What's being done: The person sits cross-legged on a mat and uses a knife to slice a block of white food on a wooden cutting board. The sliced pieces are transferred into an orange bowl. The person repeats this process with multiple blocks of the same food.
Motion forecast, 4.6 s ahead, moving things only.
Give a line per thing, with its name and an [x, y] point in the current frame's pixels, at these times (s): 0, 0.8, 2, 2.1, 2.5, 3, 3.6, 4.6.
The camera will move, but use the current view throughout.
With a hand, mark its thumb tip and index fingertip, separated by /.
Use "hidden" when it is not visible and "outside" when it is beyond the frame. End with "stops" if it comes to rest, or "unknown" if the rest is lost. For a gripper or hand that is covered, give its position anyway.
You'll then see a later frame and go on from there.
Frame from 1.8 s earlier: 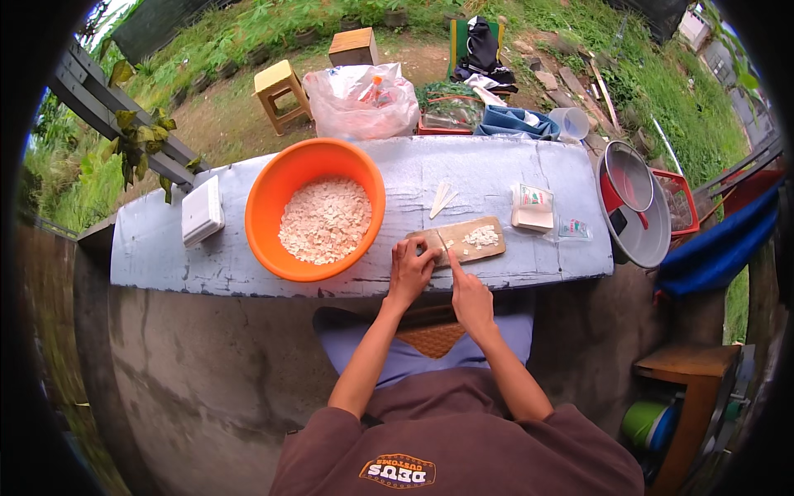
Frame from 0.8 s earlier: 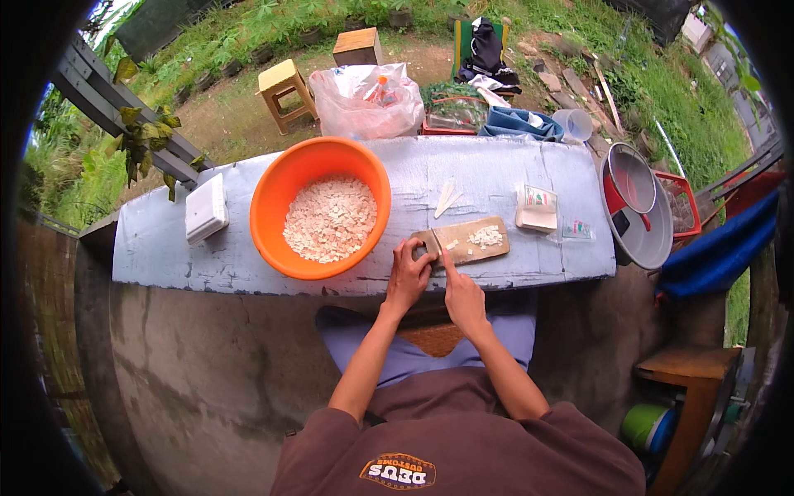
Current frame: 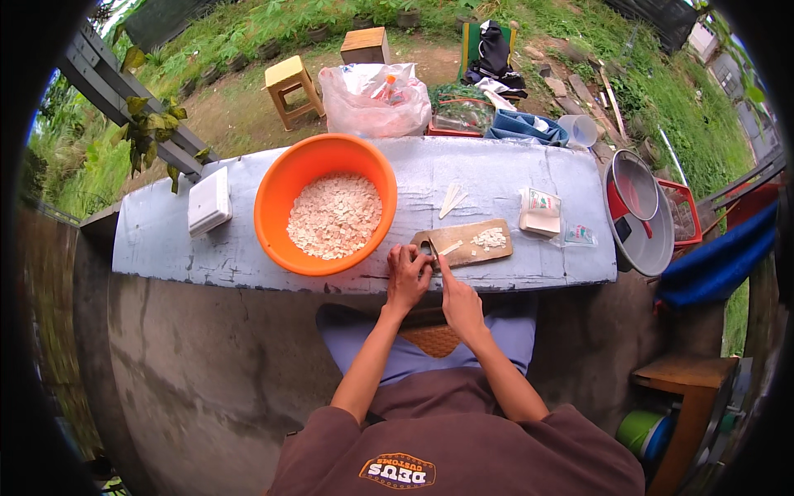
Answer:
kitchen knife: [435, 253] [441, 252] [445, 251] [444, 253] [439, 245] [516, 234] [499, 234] [507, 231]
left hand: [427, 266]/[428, 259] [437, 264]/[434, 259] [441, 262]/[438, 259] [441, 263]/[438, 260] [441, 263]/[439, 259] [444, 261]/[434, 236] [486, 250]/[473, 220] [486, 265]/[479, 215]
right hand: [444, 284]/[443, 254] [449, 288]/[450, 259] [456, 281]/[453, 253] [455, 285]/[452, 258] [449, 277]/[446, 251] [515, 259]/[519, 236] [497, 263]/[502, 238] [509, 253]/[509, 234]

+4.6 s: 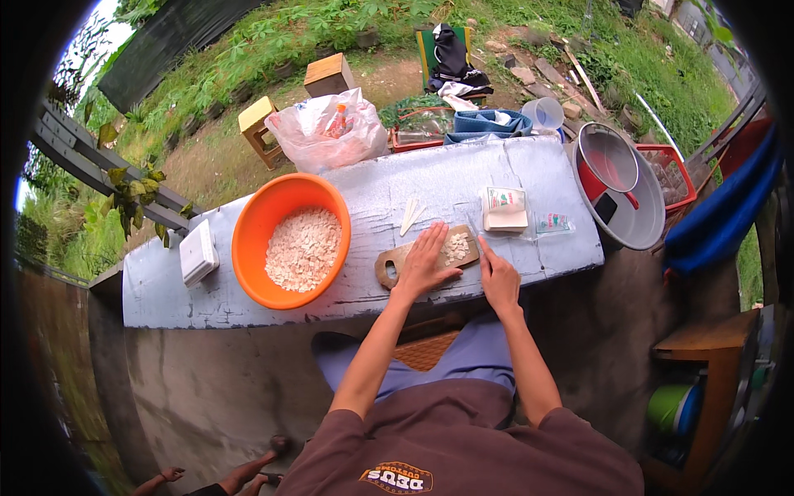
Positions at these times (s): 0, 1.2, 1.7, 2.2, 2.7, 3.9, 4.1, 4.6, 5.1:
kitchen knife: [476, 236] [477, 223] [478, 221] [466, 252] [438, 261] [425, 259] [421, 264] [420, 259] [414, 264]
thin white food strip: [407, 213] [410, 210] [410, 213] [421, 252] [426, 256] [424, 259] stops
left hand: [461, 273]/[444, 224] [412, 224]/[408, 220] [418, 230]/[416, 226] [423, 261]/[423, 252] [421, 267]/[428, 258] [413, 275]/[418, 265] [410, 276]/[414, 266] [409, 278]/[412, 269] [406, 279]/[406, 270]
right hand: [482, 258]/[480, 238] [486, 253]/[483, 228] [487, 249]/[485, 229] [469, 267]/[468, 247] [451, 290]/[446, 268] [435, 286]/[431, 262] [435, 294]/[429, 270] [431, 287]/[425, 263] [429, 294]/[422, 269]

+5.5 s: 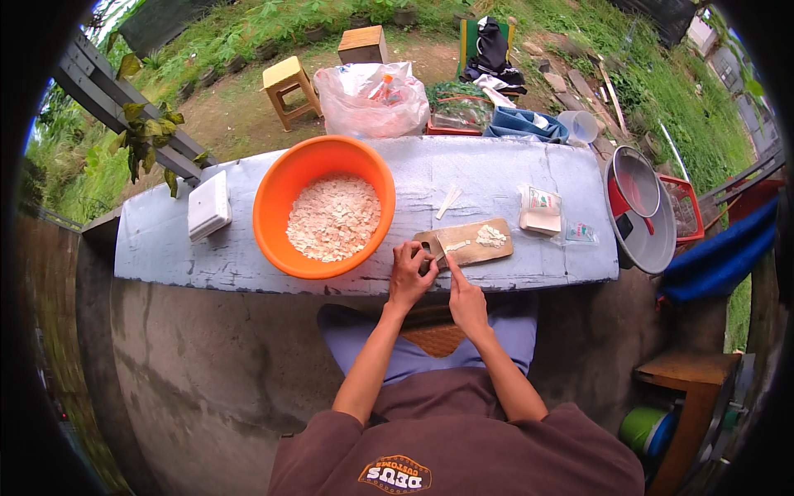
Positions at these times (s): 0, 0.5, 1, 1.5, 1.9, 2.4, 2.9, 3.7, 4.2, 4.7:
kitchen knife: [443, 249] [440, 245] [437, 247] [434, 254] [507, 211] [511, 213] [508, 214] [505, 215] [504, 217] [470, 248]
thin white food strip: [447, 201] [447, 201] [447, 201] [447, 201] [447, 201] [447, 201] [447, 201] [443, 202] [447, 239] [451, 244]
left hand: [432, 264]/[430, 257] [432, 265]/[428, 262] [426, 262]/[425, 254] [429, 268]/[428, 261] [435, 267]/[427, 241] [479, 265]/[487, 225] [501, 247]/[504, 238] [435, 211]/[432, 199] [449, 243]/[445, 240] [454, 246]/[454, 240]
right hand: [451, 277]/[449, 253] [450, 277]/[447, 251] [448, 279]/[444, 252] [446, 283]/[441, 259] [510, 242]/[511, 222] [512, 241]/[514, 219] [511, 241]/[513, 220] [509, 242]/[513, 221] [510, 242]/[512, 225] [478, 271]/[475, 257]

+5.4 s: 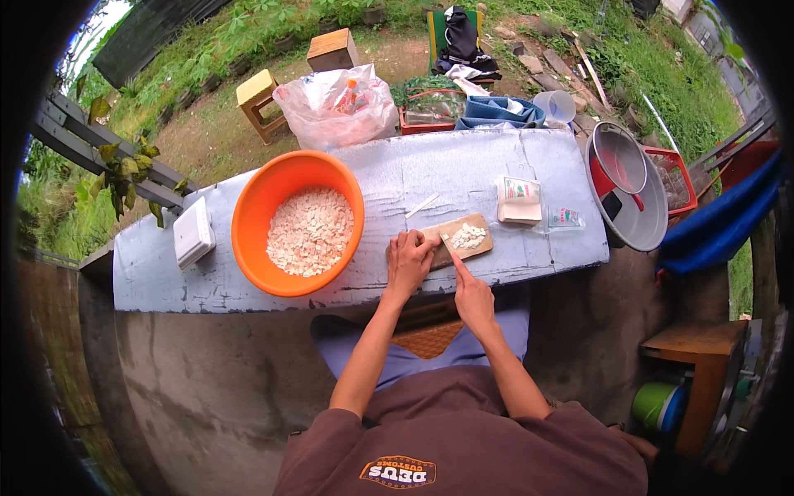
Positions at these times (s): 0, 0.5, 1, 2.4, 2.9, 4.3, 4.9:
kitchen knife: [448, 247] [442, 244] [437, 244] [427, 251] stops
left hand: [430, 251]/[436, 242] [428, 252]/[434, 243] [422, 256]/[430, 246] [415, 258]/[419, 250] stops
right hand: [457, 273]/[454, 254] [451, 270]/[449, 251] [446, 268]/[444, 248] [438, 273]/[434, 256] [436, 278]/[433, 261] stops

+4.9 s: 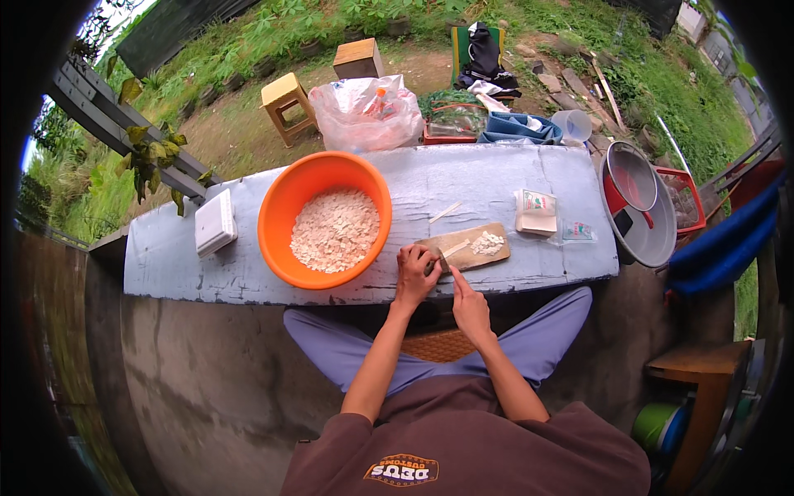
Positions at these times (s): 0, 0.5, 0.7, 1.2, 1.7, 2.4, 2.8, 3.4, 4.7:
kitchen knife: [447, 262] [446, 268] [446, 271] [441, 266] [442, 267] [473, 245] [472, 246] [478, 244] [457, 255]
thin white food strip: [444, 212] [444, 212] [444, 212] [444, 212] [444, 212] [444, 212] [444, 212] [447, 212] [455, 252]
left hand: [437, 264]/[435, 259] [436, 263]/[433, 257] [437, 262]/[432, 258] [434, 265]/[431, 259] [432, 266]/[430, 261] [455, 268]/[428, 248] [468, 258]/[455, 234] [435, 219]/[433, 214] [445, 266]/[452, 256]
right hand: [454, 284]/[452, 267] [455, 284]/[452, 270] [456, 291]/[453, 277] [451, 286]/[448, 271] [452, 285]/[448, 270] [482, 264]/[478, 252] [478, 264]/[475, 254] [484, 264]/[480, 250] [466, 277]/[463, 262]

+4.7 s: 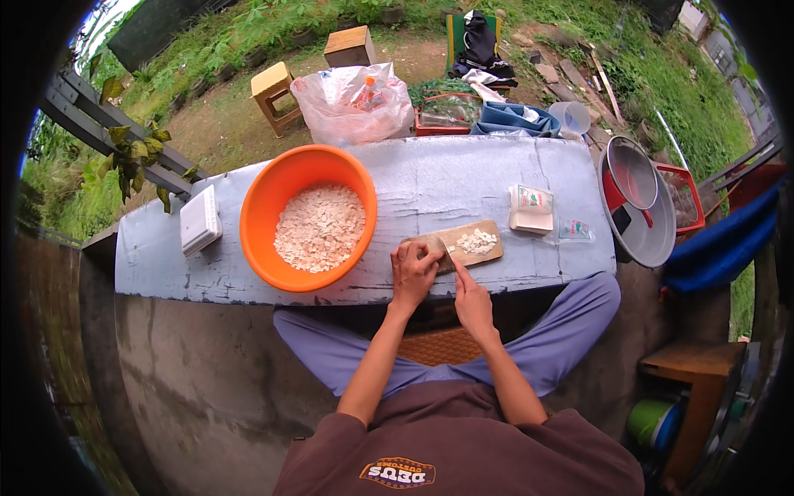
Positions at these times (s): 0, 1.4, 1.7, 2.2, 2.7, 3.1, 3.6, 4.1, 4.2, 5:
kitchen knife: [448, 253] [435, 253] [436, 257] [433, 255] [430, 251] [426, 253] [424, 260] [438, 254] stops
left hand: [435, 264]/[442, 253] [424, 268]/[428, 260] [424, 269]/[428, 260] [423, 270]/[427, 261] [423, 268]/[422, 261] [421, 266]/[415, 263] [420, 270]/[415, 264] [428, 263]/[422, 258] stops
right hand: [457, 275]/[454, 260] [444, 276]/[441, 259] [444, 280]/[442, 263] [440, 278]/[437, 260] [437, 272]/[435, 255] [433, 276]/[432, 259] [433, 283]/[431, 266] [446, 275]/[444, 260] stops

